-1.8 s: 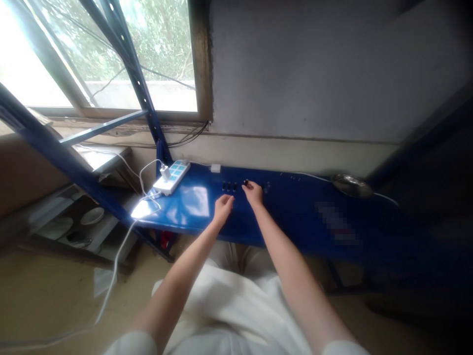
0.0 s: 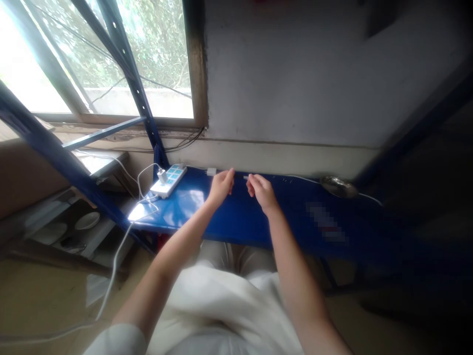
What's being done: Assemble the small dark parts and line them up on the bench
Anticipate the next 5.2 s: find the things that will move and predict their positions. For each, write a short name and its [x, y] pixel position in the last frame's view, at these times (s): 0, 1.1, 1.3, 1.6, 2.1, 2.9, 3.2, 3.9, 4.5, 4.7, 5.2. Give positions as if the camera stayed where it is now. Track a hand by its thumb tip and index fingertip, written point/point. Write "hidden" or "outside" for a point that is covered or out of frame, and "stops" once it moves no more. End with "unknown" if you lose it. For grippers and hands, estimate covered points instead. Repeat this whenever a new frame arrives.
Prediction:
small dark part with silvery tip: hidden [240, 180] [241, 179] [250, 173] [259, 193] [256, 194] [258, 193] stops
small dark part with silvery tip: [230, 189] [230, 189] [230, 189] [230, 189] [230, 189] [230, 189] [230, 189] [230, 189] [237, 187] [239, 187] [245, 185]
left hand: [235, 169]/[231, 185] [239, 175]/[237, 177] [239, 175]/[237, 175] [228, 188]/[227, 188] unknown

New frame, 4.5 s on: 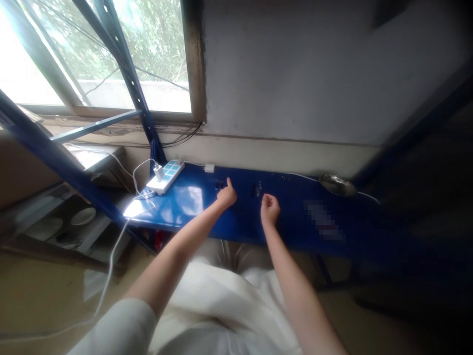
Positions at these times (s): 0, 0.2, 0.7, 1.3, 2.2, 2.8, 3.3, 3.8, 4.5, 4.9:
small dark part with silvery tip: [234, 184] [237, 184] [243, 182] [248, 166] [250, 170] [249, 170] [246, 179] [241, 174] [240, 174] [258, 179]
left hand: [234, 192]/[228, 179] [231, 193]/[228, 180] [238, 177]/[240, 177] [245, 166]/[246, 165] [241, 163]/[240, 180] [241, 169]/[240, 176] [234, 165]/[231, 174] [244, 173]/[240, 177] [237, 168]/[237, 170] [225, 188]/[226, 191]
right hand: [266, 197]/[264, 195] [264, 197]/[263, 196] [264, 192]/[263, 193] [257, 163]/[256, 170] [259, 168]/[260, 173] [258, 169]/[256, 170] [248, 182]/[246, 180] [242, 176]/[242, 176] [238, 178]/[242, 180] [255, 179]/[258, 183]

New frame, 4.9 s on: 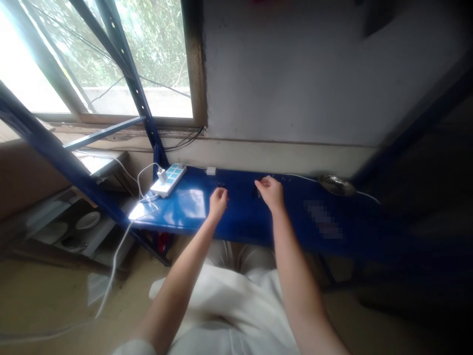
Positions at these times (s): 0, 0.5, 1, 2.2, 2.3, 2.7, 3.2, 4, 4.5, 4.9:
small dark part with silvery tip: [259, 180] [256, 196] [255, 196] [258, 194] stops
small dark part with silvery tip: [223, 185] [223, 185] [223, 185] [223, 185] [223, 185] hidden hidden [244, 179] [243, 182] [242, 182]
left hand: [227, 190]/[228, 192] [231, 203]/[230, 208] [230, 203]/[230, 209] [228, 203]/[228, 207] [228, 202]/[227, 204] [227, 197]/[222, 183] [227, 191]/[223, 181] [244, 177]/[244, 178] [239, 178]/[239, 182] [237, 178]/[236, 188]
right hand: [256, 181]/[259, 185] [256, 199]/[257, 200] [254, 199]/[254, 199] [258, 198]/[259, 200] [258, 198]/[259, 200] [257, 200]/[259, 200] [259, 190]/[258, 192] [256, 175]/[252, 190] [250, 177]/[247, 191] [250, 178]/[246, 192]

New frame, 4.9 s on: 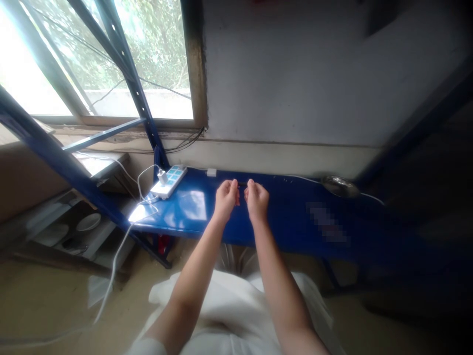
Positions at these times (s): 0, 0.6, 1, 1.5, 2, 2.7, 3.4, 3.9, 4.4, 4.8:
small dark part with silvery tip: [242, 184] [241, 185] [240, 185] [242, 186] [249, 179] [242, 182] [261, 180] [259, 198] stops
left hand: [238, 180]/[237, 191] [236, 180]/[232, 194] [234, 179]/[231, 194] [236, 181]/[235, 184] [230, 179]/[229, 183] [240, 182]/[240, 184] [226, 194]/[226, 195] [229, 203]/[230, 204] stops
right hand: [251, 180]/[247, 194] [250, 182]/[247, 196] [249, 183]/[247, 196] [247, 184]/[245, 189] [254, 180]/[251, 186] [238, 187]/[240, 188] [255, 181]/[257, 181] [257, 199]/[258, 201] [255, 203]/[255, 204] [255, 203]/[255, 203]

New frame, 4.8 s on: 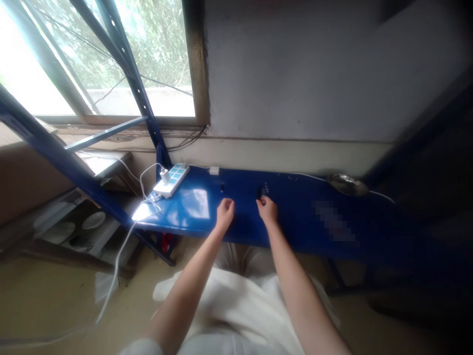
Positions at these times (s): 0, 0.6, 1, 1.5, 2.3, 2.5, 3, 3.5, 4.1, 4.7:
small dark part with silvery tip: [222, 188] [222, 188] [222, 188] [229, 187] [247, 184] [246, 187] [246, 193] [249, 192] stops
left hand: [233, 202]/[234, 203] [233, 203]/[234, 203] [218, 193]/[216, 187] [221, 189]/[225, 181] [240, 179]/[240, 180] [242, 186]/[241, 185] [240, 189]/[241, 200] [245, 191]/[245, 186] [241, 188]/[241, 188] [241, 186]/[238, 192]
right hand: [258, 201]/[259, 201] [264, 202]/[264, 202] [264, 203]/[265, 202] [262, 204]/[266, 205] [256, 183]/[251, 192] [255, 185]/[253, 196] [255, 189]/[254, 200] [257, 189]/[255, 199] [258, 189]/[254, 198] [256, 193]/[252, 191]

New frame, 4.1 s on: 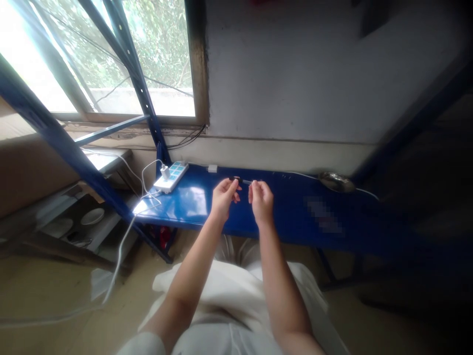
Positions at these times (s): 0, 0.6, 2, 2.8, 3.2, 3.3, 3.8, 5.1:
small dark part with silvery tip: [245, 181] [245, 182] [259, 192] [257, 199] [257, 199] [258, 199] [260, 201] [245, 182]
left hand: [238, 180]/[238, 181] [238, 178]/[236, 184] [259, 193]/[255, 193] [255, 198]/[253, 197] [255, 199]/[252, 199] [255, 200]/[251, 200] [252, 201]/[256, 193] [240, 178]/[238, 178]
right hand: [254, 180]/[250, 190] [252, 184]/[248, 184] [264, 191]/[265, 193] [261, 202]/[260, 202] [261, 202]/[260, 203] [261, 202]/[261, 203] [260, 203]/[261, 203] [248, 189]/[247, 191]

